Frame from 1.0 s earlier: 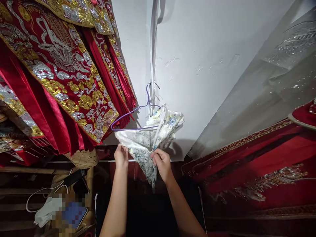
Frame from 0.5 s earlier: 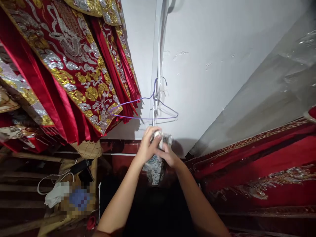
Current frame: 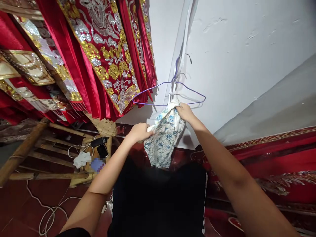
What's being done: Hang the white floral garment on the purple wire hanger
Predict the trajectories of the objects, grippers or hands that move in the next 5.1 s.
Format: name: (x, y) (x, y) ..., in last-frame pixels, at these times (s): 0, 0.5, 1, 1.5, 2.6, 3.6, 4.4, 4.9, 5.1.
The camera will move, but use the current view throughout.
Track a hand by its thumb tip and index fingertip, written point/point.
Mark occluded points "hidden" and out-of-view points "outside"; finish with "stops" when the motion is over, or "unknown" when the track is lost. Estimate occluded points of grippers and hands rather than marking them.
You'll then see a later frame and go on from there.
white floral garment: (163, 136) (162, 126) (177, 126) (174, 128) (150, 141) (182, 117) (166, 123) (165, 121) (169, 121)
purple wire hanger: (170, 92) (181, 96) (175, 87) (176, 85) (165, 120) (190, 88) (181, 91) stops
left hand: (153, 133)/(148, 135) (150, 98)/(153, 95) (149, 93)/(152, 91) (150, 93)/(149, 96) (171, 115)/(159, 120) (173, 94)/(170, 97) (166, 116)/(163, 118) (165, 135)/(163, 133) (166, 141)/(166, 139)
right hand: (178, 106)/(175, 108) (184, 116)/(185, 118) (213, 109)/(213, 108) (227, 102)/(205, 102) (183, 119)/(181, 115) (211, 93)/(205, 104) (182, 120)/(174, 124) (168, 135)/(166, 141) (168, 136)/(167, 143)

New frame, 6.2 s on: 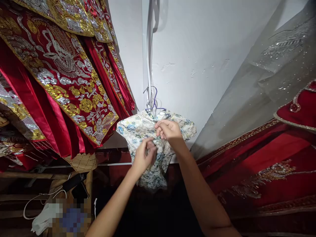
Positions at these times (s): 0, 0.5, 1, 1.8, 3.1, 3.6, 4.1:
white floral garment: (154, 142) (148, 140) (158, 149) (146, 160) (162, 150) (155, 150) (161, 152)
purple wire hanger: (154, 111) (154, 111) (154, 111) (154, 111) (153, 115) (152, 114) (149, 117)
left hand: (155, 148)/(155, 143) (115, 118)/(117, 119) (144, 139)/(144, 141) (126, 149)/(125, 152) (132, 116)/(130, 113) (125, 121)/(127, 121) (147, 115)/(146, 113)
right hand: (158, 122)/(156, 126) (154, 140)/(153, 146) unknown

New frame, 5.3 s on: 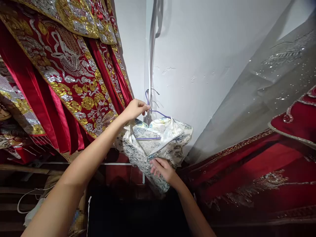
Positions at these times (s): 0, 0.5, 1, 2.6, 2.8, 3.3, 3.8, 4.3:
white floral garment: (155, 148) (147, 146) (147, 141) (153, 156) (153, 168) (144, 158) (142, 157) (145, 155)
purple wire hanger: (149, 122) (138, 117) (138, 117) (138, 117) (138, 117) (138, 117) (153, 122) (159, 122)
left hand: (152, 107)/(147, 114) (142, 137)/(145, 132) (146, 162)/(147, 161) (143, 147)/(144, 150) (149, 149)/(150, 149) (131, 160)/(132, 165) (113, 133)/(117, 129) (125, 128)/(125, 131)
right hand: (152, 159)/(149, 166) (150, 152)/(148, 159) (146, 154)/(145, 162) (158, 149)/(156, 155) (148, 156)/(144, 157) (152, 127)/(150, 121) (162, 142)/(160, 144) (166, 142)/(165, 144)

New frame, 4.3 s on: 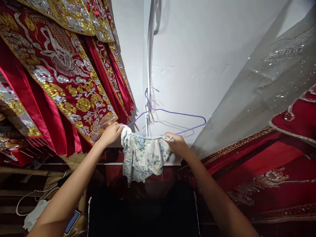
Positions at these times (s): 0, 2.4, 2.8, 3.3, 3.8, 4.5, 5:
white floral garment: (145, 155) (151, 150) (158, 142) (138, 184) (128, 171) (151, 141) (146, 147)
purple wire hanger: (158, 122) (146, 113) (142, 105) (134, 139) (145, 144) (150, 112) (146, 117)
left hand: (124, 128)/(124, 131) (116, 131)/(117, 127) (121, 120)/(124, 119) (130, 121)/(129, 138) (156, 119)/(149, 141) (123, 130)/(120, 122) (129, 155)/(131, 153)
right hand: (165, 142)/(165, 143) (184, 133)/(172, 133) (191, 109)/(188, 108) (168, 159)/(155, 147) (173, 140)/(171, 141) (193, 117)/(189, 120) (179, 146)/(191, 142)

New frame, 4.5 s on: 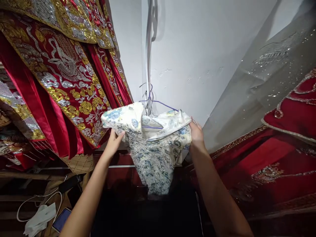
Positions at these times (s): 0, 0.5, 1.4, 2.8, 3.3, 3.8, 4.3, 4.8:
white floral garment: (152, 142) (147, 148) (149, 145) (142, 138) (161, 141) (155, 172) (147, 162) (142, 162)
left hand: (124, 131)/(120, 124) (131, 156)/(132, 154) (145, 167)/(145, 162) (106, 120)/(113, 120) (140, 152)/(140, 149) (156, 154)/(158, 155) (134, 165)/(135, 166) (118, 153)/(121, 153)
right hand: (191, 117)/(187, 120) (179, 146)/(190, 141) (145, 162)/(145, 169) (148, 146)/(148, 153) (157, 158)/(157, 164) unknown

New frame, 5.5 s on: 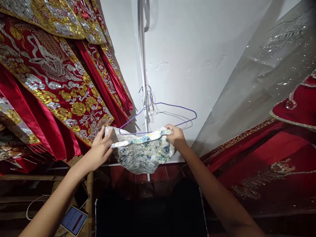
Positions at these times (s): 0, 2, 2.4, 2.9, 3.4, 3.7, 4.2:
white floral garment: (142, 150) (154, 144) (159, 134) (126, 185) (137, 149) (152, 147) (151, 142)
purple wire hanger: (156, 117) (147, 110) (162, 94) (128, 156) (132, 117) (144, 113) (144, 117)
left hand: (114, 146)/(114, 148) (122, 120)/(125, 121) (126, 109)/(125, 101) (134, 153)/(140, 145) (127, 103)/(128, 104) (134, 118)/(133, 108) (134, 132)/(130, 131)
right hand: (166, 135)/(164, 133) (192, 118)/(180, 122) (202, 118)/(200, 118) (154, 179)/(150, 159) (168, 114)/(165, 116) (186, 111)/(182, 113) (183, 122)/(179, 123)

